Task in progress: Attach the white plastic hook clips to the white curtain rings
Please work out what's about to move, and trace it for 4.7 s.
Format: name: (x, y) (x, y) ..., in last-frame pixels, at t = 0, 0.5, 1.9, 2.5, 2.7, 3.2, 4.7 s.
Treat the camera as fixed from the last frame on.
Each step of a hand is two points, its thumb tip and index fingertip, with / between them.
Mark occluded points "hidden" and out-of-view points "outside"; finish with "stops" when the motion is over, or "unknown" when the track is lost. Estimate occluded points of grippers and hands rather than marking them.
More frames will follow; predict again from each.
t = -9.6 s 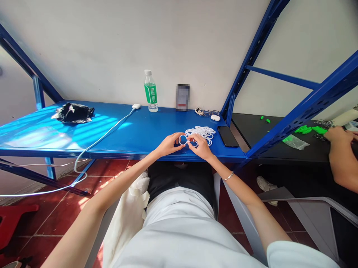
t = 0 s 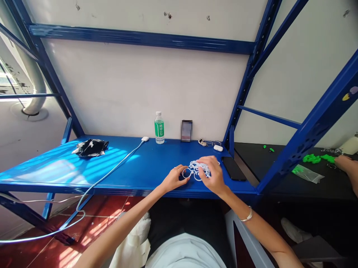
white curtain ring with clip: (186, 173) (187, 174) (189, 172) (188, 172) (189, 173) (189, 175) (167, 161)
left hand: (190, 178)/(190, 168) (190, 178)/(190, 168) (189, 178)/(190, 167) (190, 179)/(190, 169) (191, 179)/(190, 169) (191, 180)/(191, 170) (171, 163)/(169, 156)
right hand: (197, 169)/(193, 164) (193, 173)/(189, 170) (195, 172)/(193, 172) (195, 172)/(192, 170) (195, 173)/(192, 172) (196, 172)/(195, 176) (207, 166)/(202, 161)

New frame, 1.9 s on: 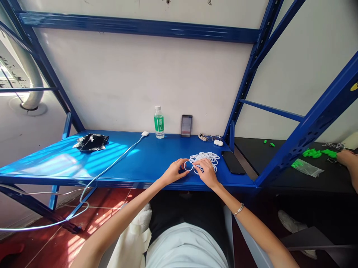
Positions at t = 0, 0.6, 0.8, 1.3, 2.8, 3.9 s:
white curtain ring with clip: (189, 165) (188, 166) (189, 166) (189, 168) (167, 155) (166, 156)
left hand: (189, 171)/(190, 161) (190, 172)/(190, 162) (191, 173)/(190, 163) (191, 174)/(191, 164) (171, 157)/(169, 151) (185, 164)/(189, 156)
right hand: (195, 165)/(193, 166) (195, 166)/(192, 164) (195, 166)/(192, 166) (196, 165)/(195, 170) (207, 159)/(202, 155) (194, 173)/(184, 168)

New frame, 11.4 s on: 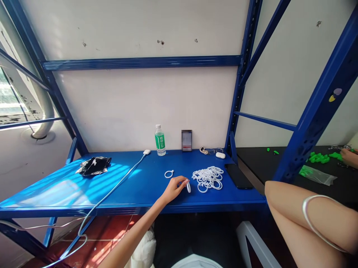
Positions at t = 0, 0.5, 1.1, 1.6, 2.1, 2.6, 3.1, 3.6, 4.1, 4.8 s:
white curtain ring with clip: (189, 187) (191, 187) (192, 188) (190, 184) (191, 180) stops
left hand: (188, 180)/(191, 183) (191, 179)/(194, 183) (194, 179)/(197, 185) (192, 177)/(195, 184) (196, 186)/(195, 173) stops

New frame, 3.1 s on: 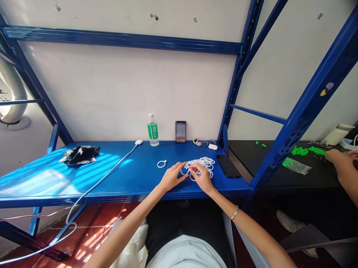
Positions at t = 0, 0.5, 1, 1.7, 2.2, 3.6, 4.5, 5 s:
left hand: (188, 174)/(189, 163) (188, 174)/(189, 163) (188, 174)/(189, 164) (188, 174)/(189, 163) (188, 174)/(189, 163) (188, 174)/(190, 162) (188, 174)/(188, 167) (187, 174)/(186, 172)

